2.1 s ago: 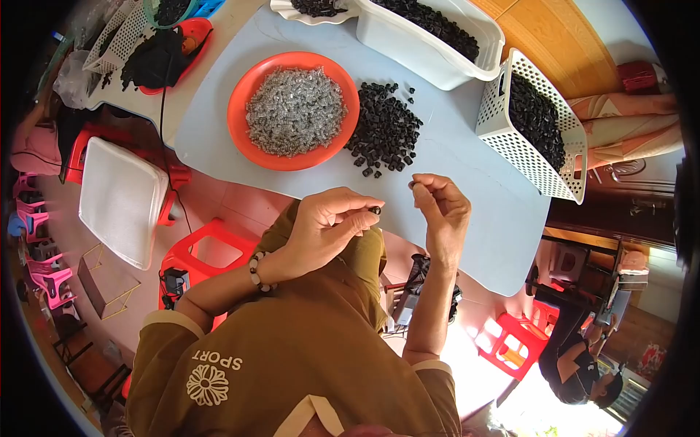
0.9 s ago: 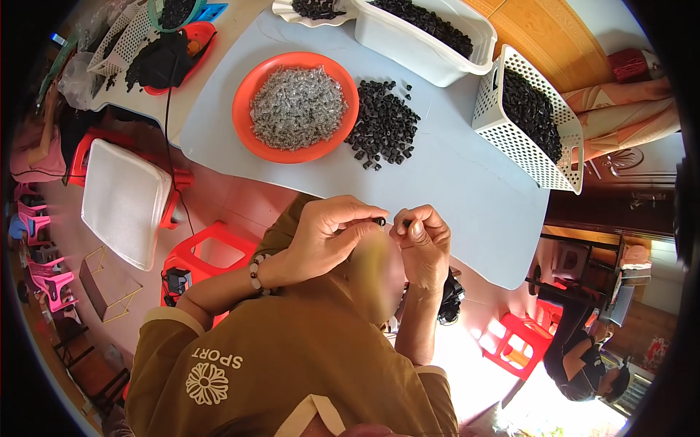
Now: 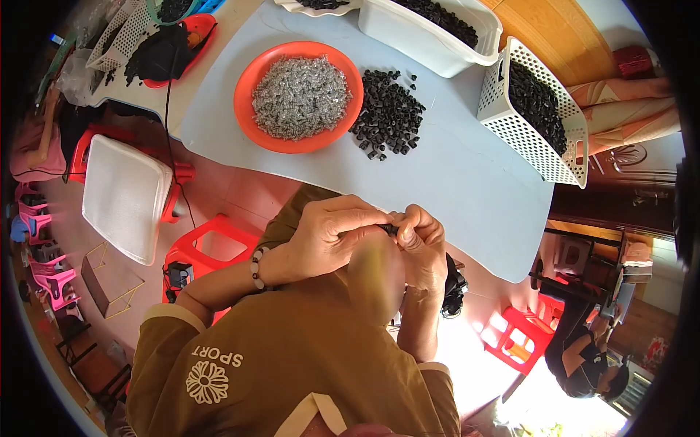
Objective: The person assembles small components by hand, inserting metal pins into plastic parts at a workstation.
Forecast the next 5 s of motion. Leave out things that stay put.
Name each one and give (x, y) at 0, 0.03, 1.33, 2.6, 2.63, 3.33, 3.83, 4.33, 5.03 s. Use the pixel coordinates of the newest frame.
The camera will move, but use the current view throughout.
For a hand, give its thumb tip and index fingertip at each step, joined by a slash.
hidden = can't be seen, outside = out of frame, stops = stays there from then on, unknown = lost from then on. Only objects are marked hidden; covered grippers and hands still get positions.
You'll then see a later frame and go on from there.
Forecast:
small black plastic housing: (386, 228) (386, 228) hidden (412, 235) (413, 237) (415, 240) (418, 240) (415, 242) (422, 223)
small black plastic cap: (394, 231) (394, 231) hidden (416, 236) (416, 237) (421, 242) (421, 241) (419, 243) hidden
left hand: (379, 231)/(391, 218) (380, 231)/(391, 218) (361, 247)/(386, 235) (407, 238)/(414, 226) (408, 239)/(415, 227) (406, 239)/(416, 232) (410, 238)/(419, 233) (410, 240)/(415, 236) (410, 224)/(418, 217)
right hand: (404, 225)/(404, 234) (404, 225)/(404, 234) (387, 240)/(397, 247) (422, 236)/(419, 232) (422, 237)/(419, 234) (431, 240)/(427, 241) (426, 240)/(425, 242) (429, 237)/(423, 245) (432, 225)/(429, 223)

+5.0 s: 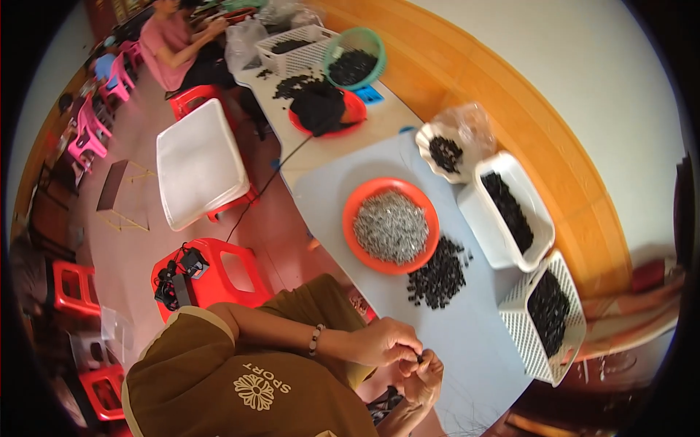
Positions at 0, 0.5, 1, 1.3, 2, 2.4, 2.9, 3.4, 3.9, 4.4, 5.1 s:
small black plastic housing: (419, 357) (421, 342) (419, 342) (417, 342) (414, 341) (415, 350) (411, 356) (410, 359) (409, 364) (402, 369) (402, 368)
small black plastic cap: hidden hidden (422, 341) hidden hidden hidden (416, 362) (415, 364) (411, 368) (404, 370) (404, 368)
left hand: (410, 354)/(419, 352) (411, 340)/(422, 340) (417, 335)/(420, 333) (420, 335)/(420, 334) (410, 341)/(416, 340) (409, 350)/(416, 346) (404, 356)/(412, 351) (402, 357)/(411, 354) (403, 361)/(410, 358) (399, 366)/(408, 362) (393, 360)/(408, 362)
right hand: (424, 363)/(422, 361) (428, 344)/(427, 348) (427, 338)/(429, 338) (425, 337)/(428, 338) (435, 340)/(431, 338) (434, 353)/(429, 349) (426, 363)/(419, 360) (422, 366)/(421, 362) (414, 369)/(414, 367) (401, 373)/(406, 373) (399, 367)/(404, 370)

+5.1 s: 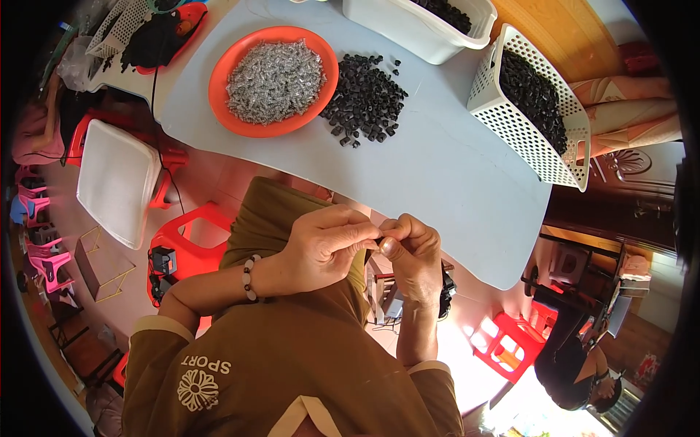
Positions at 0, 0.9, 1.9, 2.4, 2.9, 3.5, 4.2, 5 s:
left hand: (361, 236)/(378, 231) (363, 241)/(378, 231) (363, 244)/(372, 226) (369, 240)/(376, 222) (370, 237)/(378, 219) (374, 241)/(385, 226) (377, 242)/(380, 228) (372, 246)/(377, 231)
right hand: (376, 241)/(383, 241) (393, 243)/(369, 230) (390, 236)/(361, 228) (402, 222)/(367, 222) (397, 226)/(382, 212) (389, 240)/(397, 230) (402, 234)/(394, 232) (408, 230)/(388, 241)

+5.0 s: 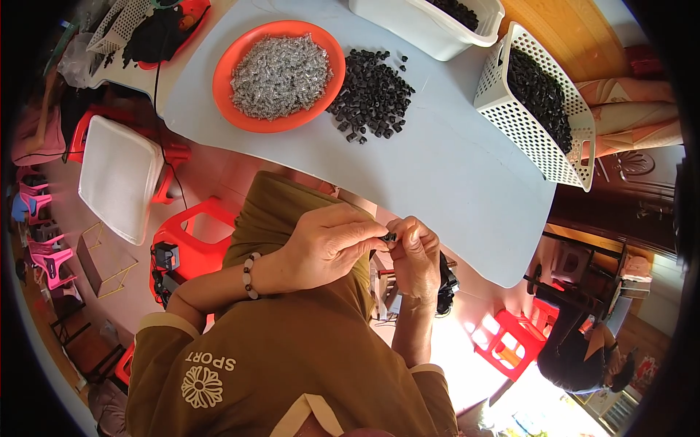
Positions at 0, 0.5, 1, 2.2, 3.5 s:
small black plastic housing: (389, 237) (384, 242) (398, 239) (391, 237) (384, 216)
small black plastic cap: (393, 237) (387, 242) (401, 239) (394, 237) (386, 216)
left hand: (379, 244)/(384, 230) (372, 238)/(387, 229) (379, 236)/(398, 230) (379, 234)/(392, 229) (376, 219)/(385, 207)
right hand: (415, 229)/(394, 240) (399, 236)/(370, 227) (414, 236)/(397, 227) (423, 221)/(384, 222) (389, 212)/(387, 209)

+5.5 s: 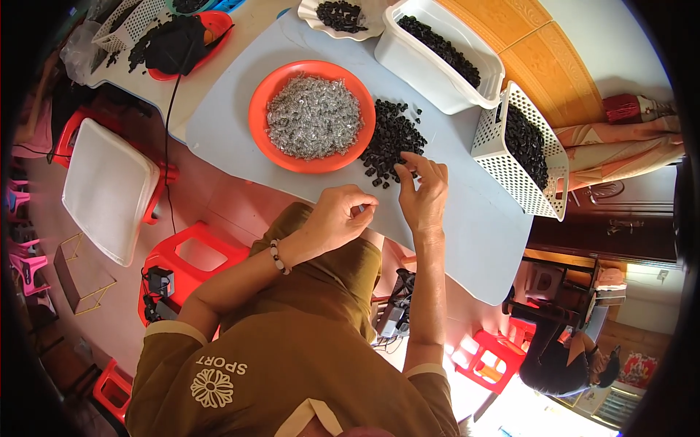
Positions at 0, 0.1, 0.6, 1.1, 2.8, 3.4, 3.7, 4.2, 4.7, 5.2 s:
small black plastic housing: hidden hidden (397, 165) hidden (337, 169) (351, 186) (365, 205) (375, 219) (375, 226) (372, 226)
small metal pin: hidden hidden hidden hidden (346, 127) (392, 156) (412, 194) (379, 220) stops
left hand: (372, 210)/(375, 204) (372, 210)/(376, 205) (375, 210)/(378, 205) (366, 189)/(380, 189) (326, 159)/(345, 166) (340, 175)/(358, 184) (359, 199)/(375, 196) (372, 215)/(382, 206) (373, 221)/(385, 216) (370, 220)/(381, 215)
right hand: (403, 169)/(407, 158) (401, 165)/(402, 154) (403, 172)/(404, 166) (374, 200)/(373, 186) (356, 130)/(350, 128) (398, 160)/(394, 155) (415, 199)/(414, 196) (383, 228)/(384, 222) (379, 234)/(384, 223) (372, 236)/(382, 226)

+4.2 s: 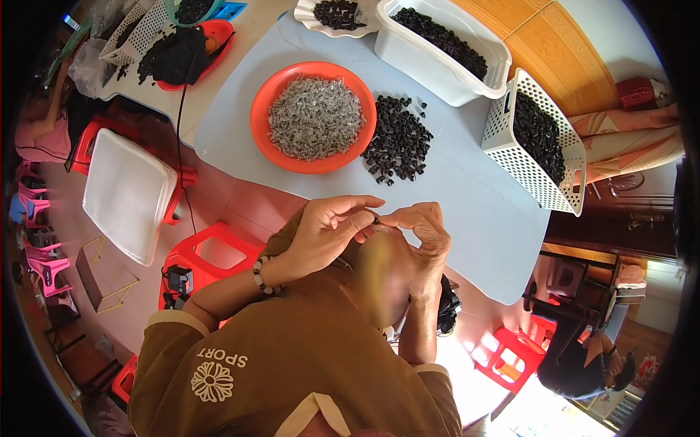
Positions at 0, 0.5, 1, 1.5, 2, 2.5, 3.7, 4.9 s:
small black plastic housing: (375, 217) (375, 225) (373, 225) (374, 234) (368, 218) (369, 224) (377, 238) (375, 248)
small black plastic cap: hidden hidden hidden hidden hidden (432, 171) (388, 245) (382, 253)
left hand: (371, 214)/(382, 204) (373, 220)/(386, 214) (370, 219)/(383, 213) (369, 231)/(381, 226) (357, 213)/(370, 216) (362, 216)/(374, 224) (368, 240)/(379, 230) (367, 248)/(376, 241)
right hand: (384, 227)/(384, 221) (380, 232)/(383, 222) (374, 234)/(382, 225) (378, 240)/(378, 227) (436, 174)/(437, 165) (434, 172)/(434, 169) (392, 250)/(393, 242) (382, 256)/(389, 253)

